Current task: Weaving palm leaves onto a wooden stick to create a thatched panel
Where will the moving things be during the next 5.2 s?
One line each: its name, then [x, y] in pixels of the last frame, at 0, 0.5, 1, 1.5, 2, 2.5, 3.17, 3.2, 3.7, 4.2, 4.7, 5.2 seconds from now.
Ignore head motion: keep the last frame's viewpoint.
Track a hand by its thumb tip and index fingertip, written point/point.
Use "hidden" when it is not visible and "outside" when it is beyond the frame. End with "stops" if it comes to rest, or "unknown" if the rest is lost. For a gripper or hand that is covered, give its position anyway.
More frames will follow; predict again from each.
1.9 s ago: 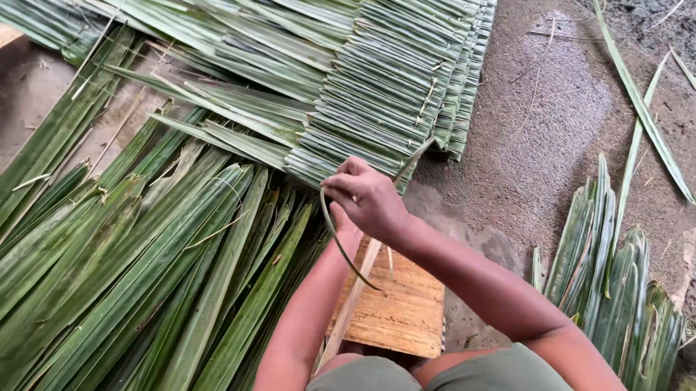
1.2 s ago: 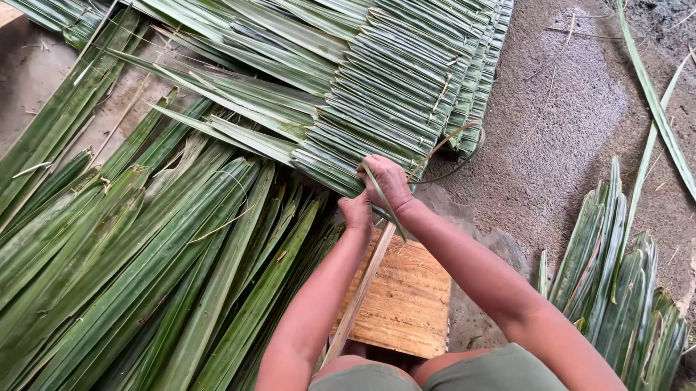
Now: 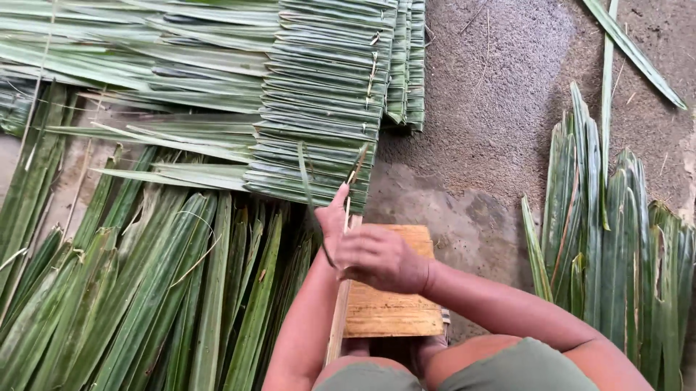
thin binding strip: [321, 234] [280, 298] [350, 222] [316, 229] [307, 229] [261, 184] stops
long green palm leaf: hidden hidden hidden hidden hidden hidden hidden hidden [276, 320] [285, 320] [324, 327] [325, 332]
thatched leaf panel on a wooden stick: [321, 109] [323, 111] [325, 111] [323, 112] [322, 109] [313, 132] stops
left hand: [343, 182]/[335, 192] [347, 181]/[337, 188] [351, 183]/[349, 201] [352, 183]/[346, 191] [352, 174]/[343, 184] [292, 267]/[286, 260] [210, 298]/[206, 294] [212, 301]/[208, 297] [218, 321]/[209, 324] [264, 296]/[260, 289] [289, 294]/[282, 297] [230, 291]/[211, 290]
right hand: [341, 270]/[336, 258] [346, 307]/[335, 305] [343, 233]/[345, 231] [329, 242]/[345, 260] [332, 261]/[354, 279] [334, 257]/[343, 212] [365, 240]/[368, 219] [364, 243]/[364, 224] [344, 277]/[337, 272] [343, 289]/[335, 285] [331, 304]/[327, 308] [343, 301]/[339, 299]

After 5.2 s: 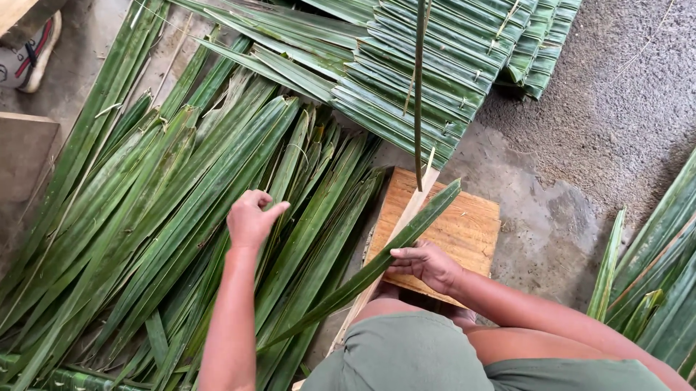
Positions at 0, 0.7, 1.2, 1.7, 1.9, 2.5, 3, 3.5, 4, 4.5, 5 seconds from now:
long green palm leaf: [364, 274] [420, 243] [418, 245] [414, 245] [414, 246] [551, 209] [644, 209] [463, 265] [456, 260] [530, 231] [484, 258]
long green palm leaf: hidden hidden [232, 267] [232, 267] [224, 267] [248, 185] [240, 156] [464, 244] [444, 239] [521, 218] [477, 229]
left hand: [286, 207]/[269, 200] [317, 213]/[307, 208] [293, 209]/[282, 197] [285, 199]/[280, 196] [286, 196]/[279, 195] [236, 183]/[239, 178] outside [298, 169]/[303, 166] [376, 188]/[368, 179] [340, 171]/[333, 169] [404, 180]/[395, 173]
right hand: [392, 251]/[388, 248] [514, 184]/[507, 188] [509, 184]/[501, 189] [502, 186]/[497, 191] [505, 186]/[499, 191] outside [622, 218]/[618, 211] [415, 260]/[420, 247] [399, 212]/[403, 198] [570, 259]/[572, 208] [430, 208]/[434, 188]

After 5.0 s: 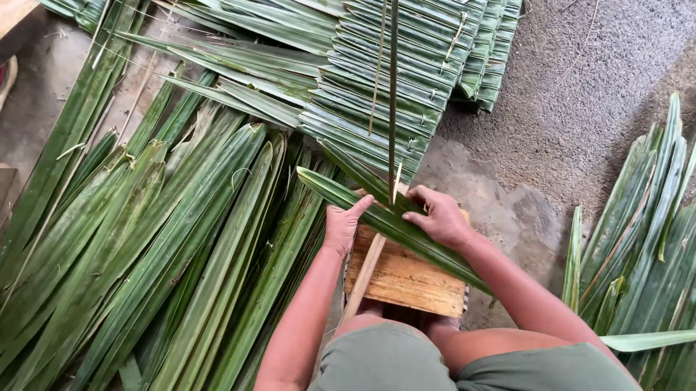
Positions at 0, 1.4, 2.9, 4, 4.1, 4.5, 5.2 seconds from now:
long green palm leaf: [457, 264] [460, 276] [460, 245] [474, 224] [475, 228] [474, 228] [489, 232]
long green palm leaf: [446, 237] [459, 261] [462, 233] [480, 211] [482, 214] [480, 215] [497, 218]
left hand: [375, 196]/[366, 190] [383, 198]/[372, 190] [355, 170]/[344, 164] [404, 174]/[390, 163] [400, 169]/[387, 158] [404, 170]/[388, 159] [407, 172]/[392, 165]
right hand: [402, 221]/[403, 201] [400, 222]/[402, 210] [408, 208]/[408, 195] [409, 191]/[410, 178] [409, 192]/[411, 179] [410, 193]/[412, 184] [421, 207]/[423, 187]

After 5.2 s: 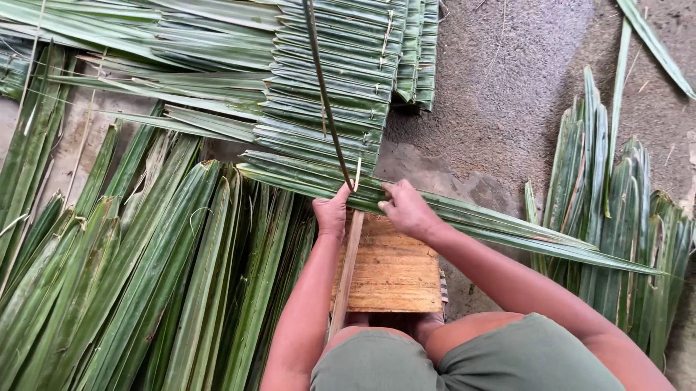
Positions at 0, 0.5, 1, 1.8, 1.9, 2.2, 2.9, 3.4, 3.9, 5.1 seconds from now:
long green palm leaf: [446, 220] [441, 215] [440, 211] [352, 204] [351, 204] [304, 197] [296, 196] stops
long green palm leaf: [446, 206] [441, 206] [440, 201] [349, 189] [348, 189] [305, 184] [294, 181] stops
left hand: [359, 178]/[345, 174] [358, 177]/[345, 174] [357, 175]/[345, 174] [336, 179]/[348, 184] [320, 178]/[326, 185] [207, 168]/[190, 174] [337, 172]/[329, 179] stops
right hand: [378, 209]/[377, 189] [376, 201]/[378, 191] [368, 194]/[376, 189] [345, 190]/[349, 186] [345, 189]/[350, 185] [346, 190]/[350, 186] [349, 187]/[349, 185] [361, 186]/[359, 191] [349, 180]/[350, 180] [360, 192]/[356, 195]

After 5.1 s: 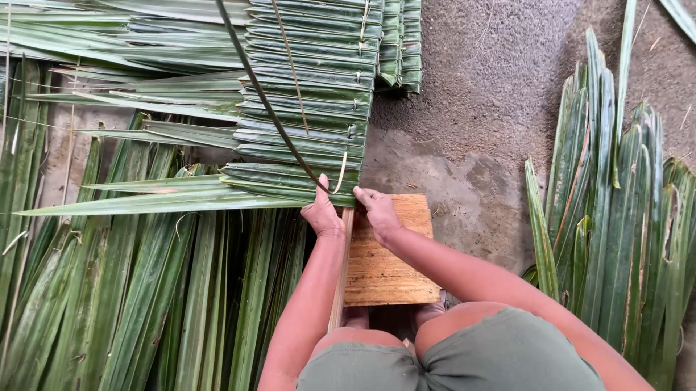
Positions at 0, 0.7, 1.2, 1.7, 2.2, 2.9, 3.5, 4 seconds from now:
long green palm leaf: [285, 197] [287, 191] [287, 190] [284, 196] [281, 201] [279, 196] [279, 188] [278, 184]
left hand: [327, 171]/[318, 176] [328, 157]/[326, 173] [330, 158]/[328, 177] [330, 178]/[326, 190] [329, 182]/[319, 192] [336, 183]/[324, 185] [341, 171]/[328, 183] [339, 164]/[329, 168]
right hand: [352, 187]/[349, 190] [356, 174]/[352, 178] [358, 174]/[354, 179] [344, 211]/[347, 201] [337, 204]/[336, 190] [348, 199]/[348, 202] [355, 186]/[356, 192] [342, 166]/[344, 170]

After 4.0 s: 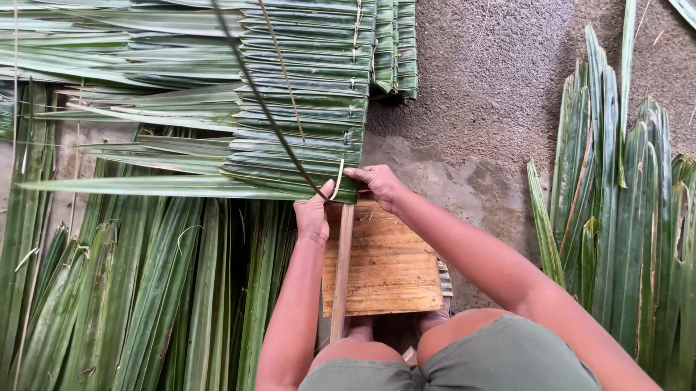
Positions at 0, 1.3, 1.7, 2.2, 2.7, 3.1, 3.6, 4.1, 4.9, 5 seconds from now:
thin binding strip: [254, 89] [254, 89] [295, 108] [444, 214] [509, 280] [452, 248] [373, 253] [318, 237] [209, 318] [232, 337]
long green palm leaf: [278, 190] [273, 191] [272, 190] [279, 192] [282, 193] [281, 194] [284, 193] [275, 195] [261, 192] [263, 196]
thatched leaf panel on a wooden stick: [302, 100] [298, 104] [290, 109] [294, 106] [304, 103] [304, 102] [308, 102] [303, 103] [297, 94] [297, 99]
left hand: [338, 169]/[328, 173] [336, 166]/[335, 177] [331, 154]/[322, 163] [338, 164]/[332, 175] [342, 172]/[336, 180] [339, 170]/[335, 179] [339, 171]/[335, 179] [332, 173]/[331, 181] [324, 167]/[315, 185] [322, 164]/[311, 186]
right hand: [341, 171]/[344, 174] [360, 142]/[370, 132] [299, 133]/[300, 123] [332, 135]/[339, 131] [345, 168]/[349, 165] [345, 168]/[349, 166] [341, 173]/[349, 171] [368, 167]/[368, 158] [346, 193]/[353, 202] [346, 178]/[351, 187]

